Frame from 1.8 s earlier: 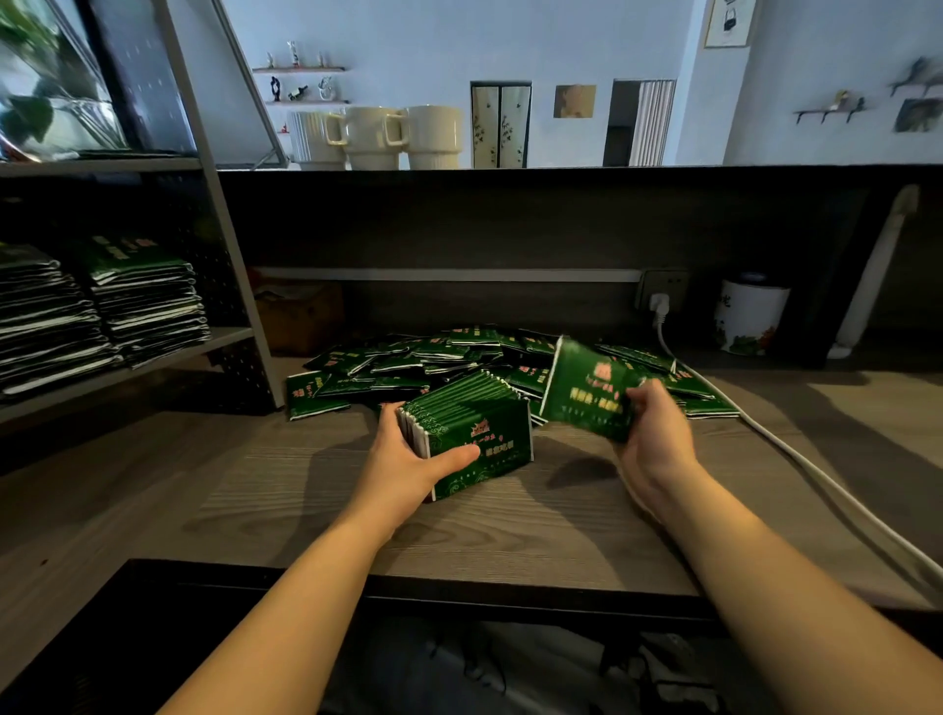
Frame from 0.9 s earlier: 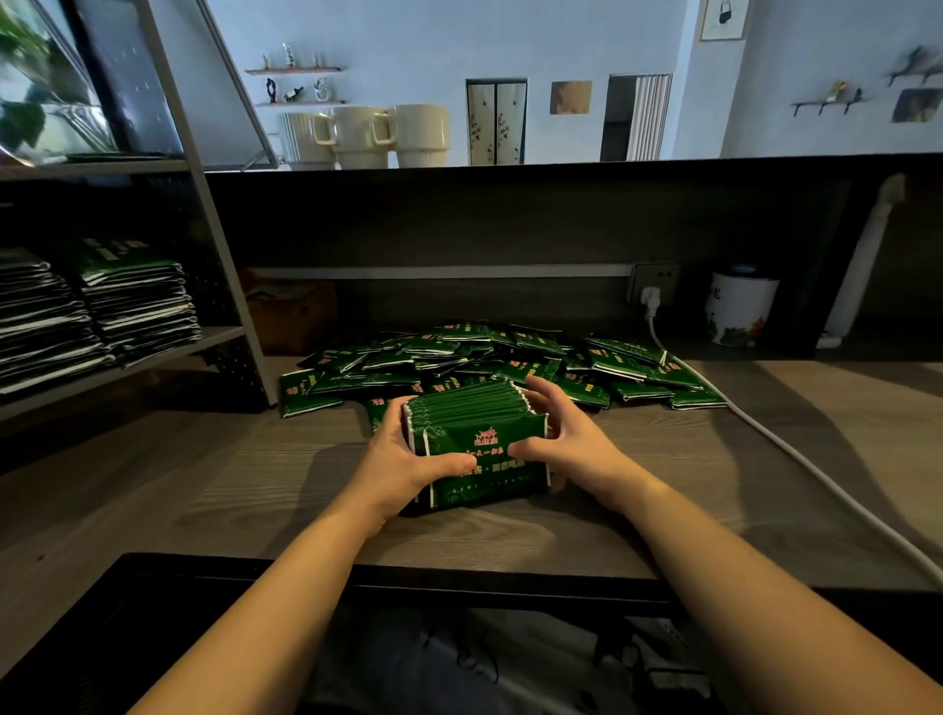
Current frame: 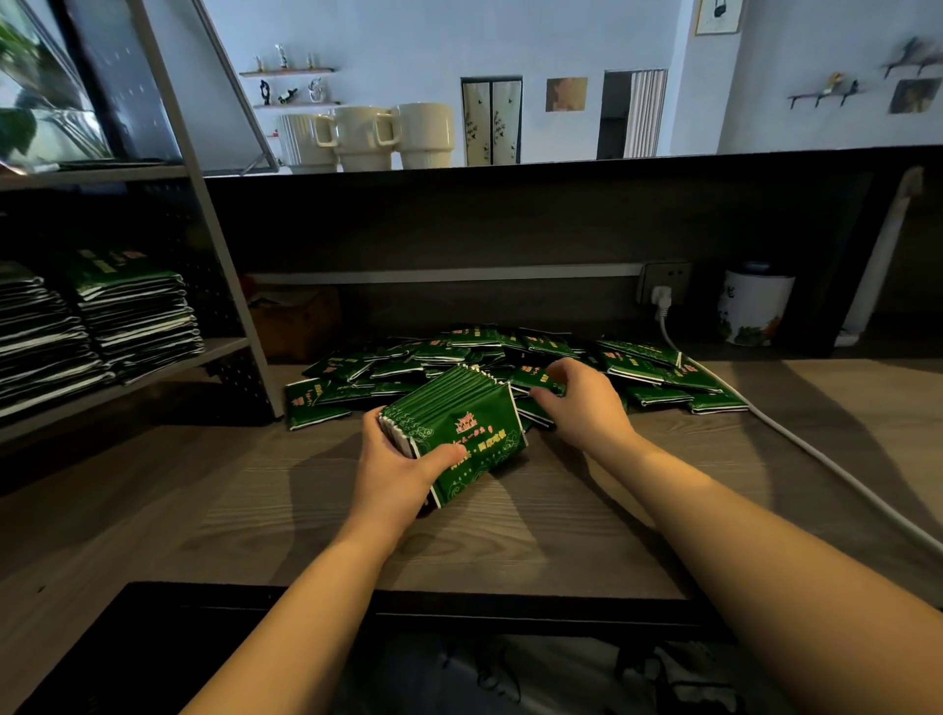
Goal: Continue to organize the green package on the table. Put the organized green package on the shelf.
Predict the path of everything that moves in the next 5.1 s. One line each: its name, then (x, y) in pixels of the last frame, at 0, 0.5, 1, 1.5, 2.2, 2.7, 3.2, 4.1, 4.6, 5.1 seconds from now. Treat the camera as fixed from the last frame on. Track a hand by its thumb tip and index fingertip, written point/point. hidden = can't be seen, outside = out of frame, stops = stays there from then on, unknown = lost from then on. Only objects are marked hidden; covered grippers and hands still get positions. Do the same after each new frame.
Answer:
stack of green packets: (457, 431) (456, 426) (464, 435) (471, 431) (499, 458) (480, 440) (449, 423) (317, 458) (255, 337) (92, 206)
green packet: (567, 386) (567, 386) (582, 373) (515, 447) (507, 482) hidden hidden hidden hidden hidden
left hand: (460, 443)/(408, 411) (457, 436)/(393, 401) (473, 450)/(400, 399) (499, 454)/(419, 396) (490, 500)/(462, 419) (474, 467)/(451, 419) (440, 443)/(424, 407) (277, 472)/(294, 432) (224, 318)/(239, 337) outside/(28, 210)
right hand: (532, 385)/(548, 365) (547, 388)/(546, 374) (613, 394)/(603, 381) (540, 444)/(539, 425) (525, 491)/(521, 394) (512, 473)/(524, 383) (483, 436)/(508, 363) (286, 454)/(302, 418) (251, 289)/(249, 296) (4, 27)/(67, 166)

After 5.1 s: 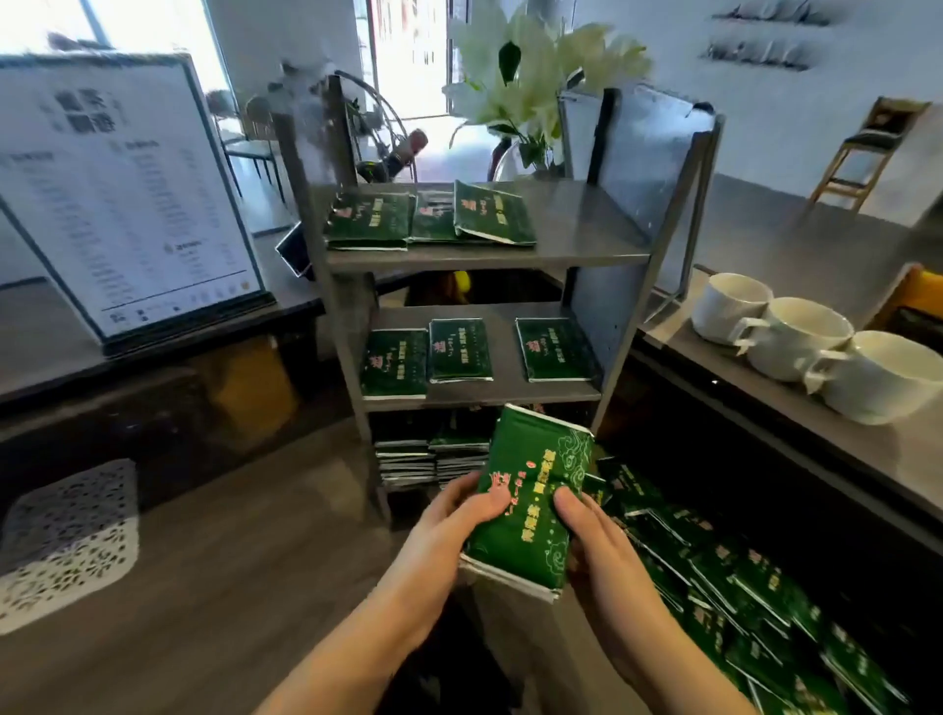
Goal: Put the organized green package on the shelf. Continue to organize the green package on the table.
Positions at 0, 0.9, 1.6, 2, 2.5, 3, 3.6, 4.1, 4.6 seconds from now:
stack of green packets: (529, 498) (413, 365) (405, 355) (398, 351) (401, 346) (392, 343) hidden hidden hidden
left hand: (507, 504)/(500, 484) (374, 342)/(395, 371) (367, 327)/(364, 381) (361, 329)/(363, 379) (369, 356)/(361, 399) (563, 503)/(542, 487) (662, 600)/(654, 572) (657, 566)/(675, 536) (658, 548)/(659, 546)
right hand: (540, 496)/(529, 480) (397, 325)/(403, 357) (397, 300)/(409, 332) (396, 305)/(400, 327) (410, 297)/(433, 316) (571, 466)/(586, 447) (709, 606)/(736, 597) (722, 612)/(729, 585) (739, 608)/(738, 601)

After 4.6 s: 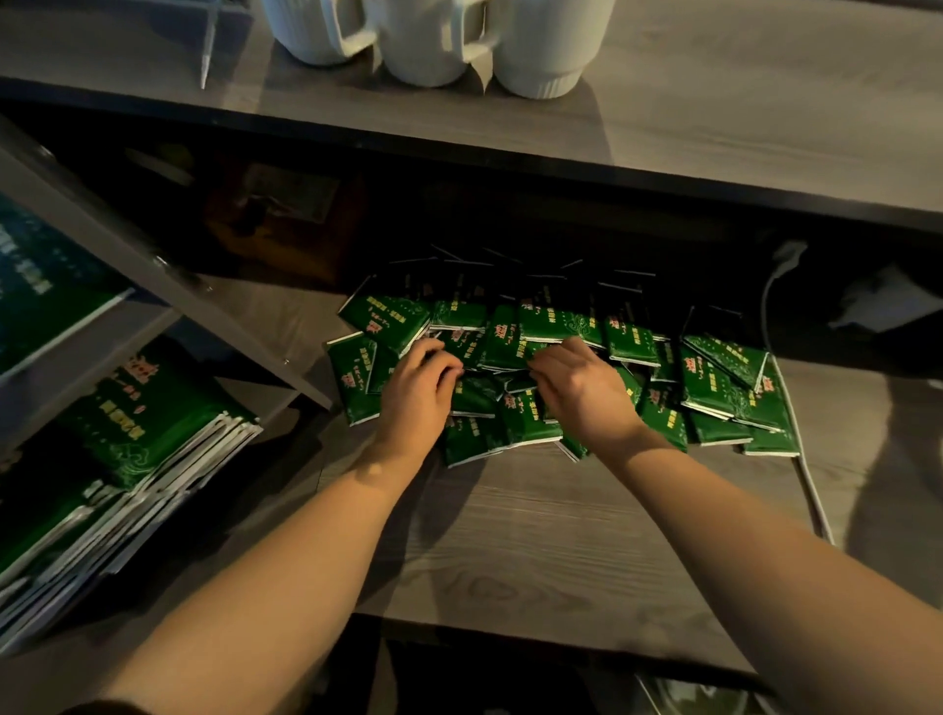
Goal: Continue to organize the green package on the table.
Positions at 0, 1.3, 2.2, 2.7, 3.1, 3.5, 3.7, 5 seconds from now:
stack of green packets: (489, 392) (553, 453) (553, 437) (556, 467) (560, 467) (585, 487) (584, 475) (548, 444)
few green packets: hidden (621, 402) (637, 391) (624, 401) (604, 431) (585, 451) hidden hidden
left hand: (451, 373)/(451, 369) (544, 461)/(520, 432) (537, 444)/(541, 412) (549, 451)/(550, 428) (541, 472)/(551, 423) (570, 480)/(548, 422) (559, 473)/(552, 431) (528, 439)/(507, 399)
right hand: (541, 378)/(538, 370) (605, 454)/(605, 452) (660, 432)/(669, 432) (655, 441)/(660, 449) (640, 465)/(647, 468) (615, 486)/(618, 475) (604, 487)/(646, 437) (639, 436)/(673, 402)

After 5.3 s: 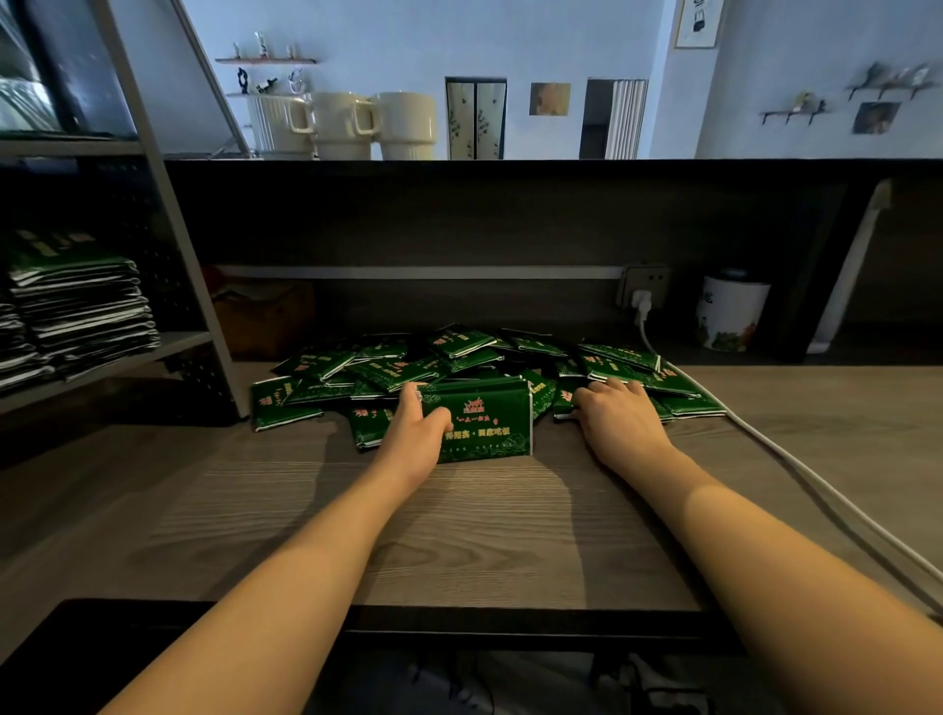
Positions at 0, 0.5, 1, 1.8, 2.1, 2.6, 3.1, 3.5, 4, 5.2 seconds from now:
stack of green packets: (474, 420) (484, 419) (485, 416) (495, 418) (518, 431) (528, 434) (529, 431) stops
green packet: (597, 398) (601, 365) (572, 378) (525, 427) (521, 436) hidden hidden hidden hidden hidden
few green packets: (371, 425) (371, 425) (371, 425) (371, 425) (371, 425) (391, 415) (408, 407) (405, 410) (437, 420) (496, 438)
left hand: (445, 416)/(412, 376) (458, 418)/(442, 403) (463, 410)/(448, 400) (468, 397)/(440, 378) (489, 436)/(474, 392) (421, 406)/(419, 403) (437, 400)/(397, 427) (434, 399)/(390, 417) (425, 418)/(412, 421) (482, 432)/(449, 408)
right hand: (578, 407)/(578, 401) (643, 377)/(627, 370) (603, 381)/(584, 377) (542, 438)/(547, 416) (535, 444)/(556, 383) (541, 446)/(552, 403) (542, 439)/(555, 401) (543, 438)/(559, 401) (548, 436)/(563, 399) (567, 403)/(562, 396)

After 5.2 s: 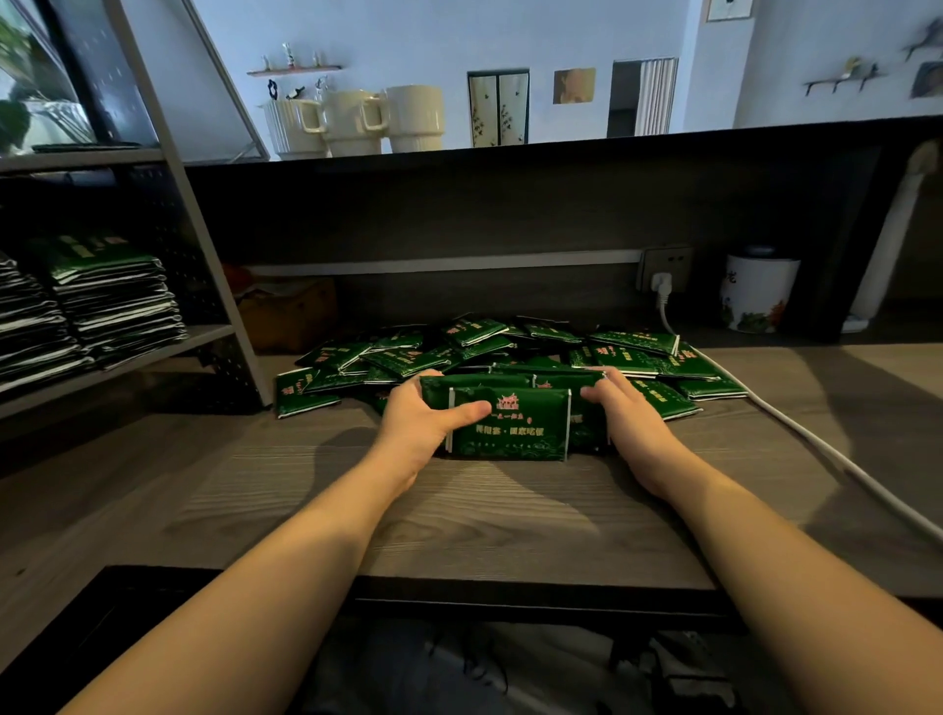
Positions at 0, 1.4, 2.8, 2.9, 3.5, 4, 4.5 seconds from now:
stack of green packets: (542, 410) (543, 420) (487, 406) (498, 406) (521, 425) (600, 406) (610, 400)
few green packets: (505, 422) (541, 427) hidden hidden hidden hidden hidden
green packet: (665, 398) (665, 398) (560, 393) (544, 413) (522, 438) hidden hidden
green packet: hidden hidden hidden hidden hidden (500, 400) (513, 385)
left hand: (490, 415)/(459, 393) (522, 416)/(486, 377) (479, 401)/(451, 374) (475, 392)/(444, 369) (497, 431)/(488, 381) (475, 392)/(481, 382) (500, 383)/(498, 363)
right hand: (574, 385)/(570, 379) (556, 389)/(571, 375) (589, 391)/(582, 380) (567, 409)/(570, 397) (536, 451)/(556, 374) (608, 422)/(617, 384) (615, 421)/(626, 377)

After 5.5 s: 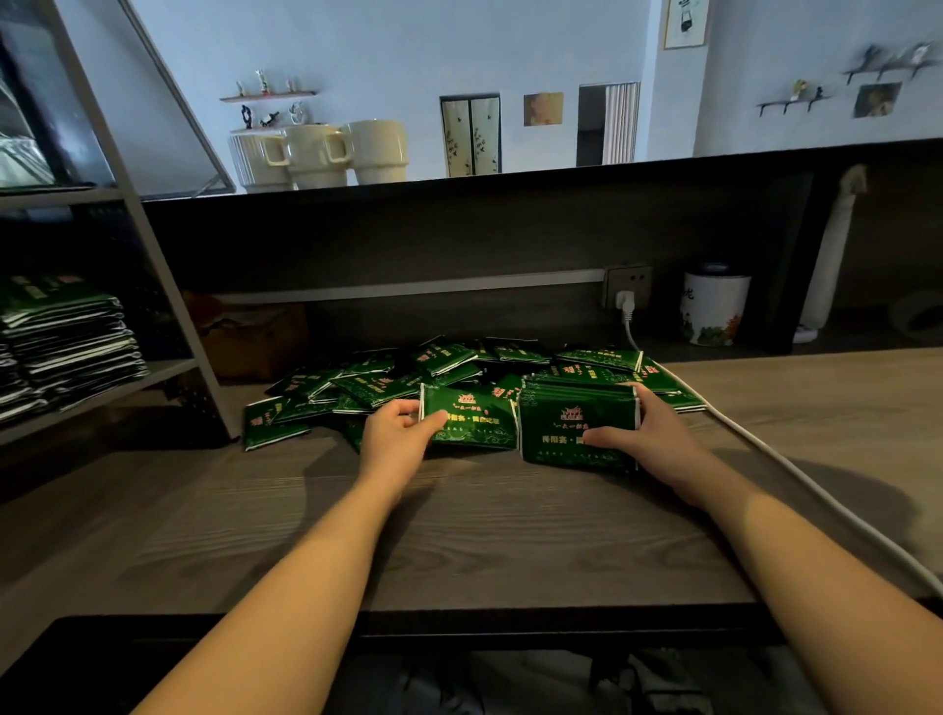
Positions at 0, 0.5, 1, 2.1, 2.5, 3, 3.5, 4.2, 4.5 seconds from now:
stack of green packets: (578, 423) (579, 424) (556, 429) (592, 422) (593, 418) (592, 418) (572, 427) (574, 426) (580, 422)
green packet: (470, 417) (484, 435) (536, 441) hidden hidden hidden hidden hidden hidden
green packet: hidden hidden hidden (500, 401) (501, 388) (480, 395) (549, 441) hidden hidden
left hand: (439, 413)/(427, 409) (451, 437)/(456, 422) (515, 439)/(497, 407) (497, 407)/(462, 408) (492, 400)/(476, 416) (450, 416)/(441, 409) (517, 448)/(505, 440) (477, 424)/(476, 398) (475, 414)/(443, 403)
right hand: (582, 438)/(590, 396) (576, 440)/(592, 389) (556, 461)/(572, 394) (594, 443)/(605, 398) (595, 441)/(606, 396) (593, 439)/(605, 393) (576, 461)/(590, 398) stops

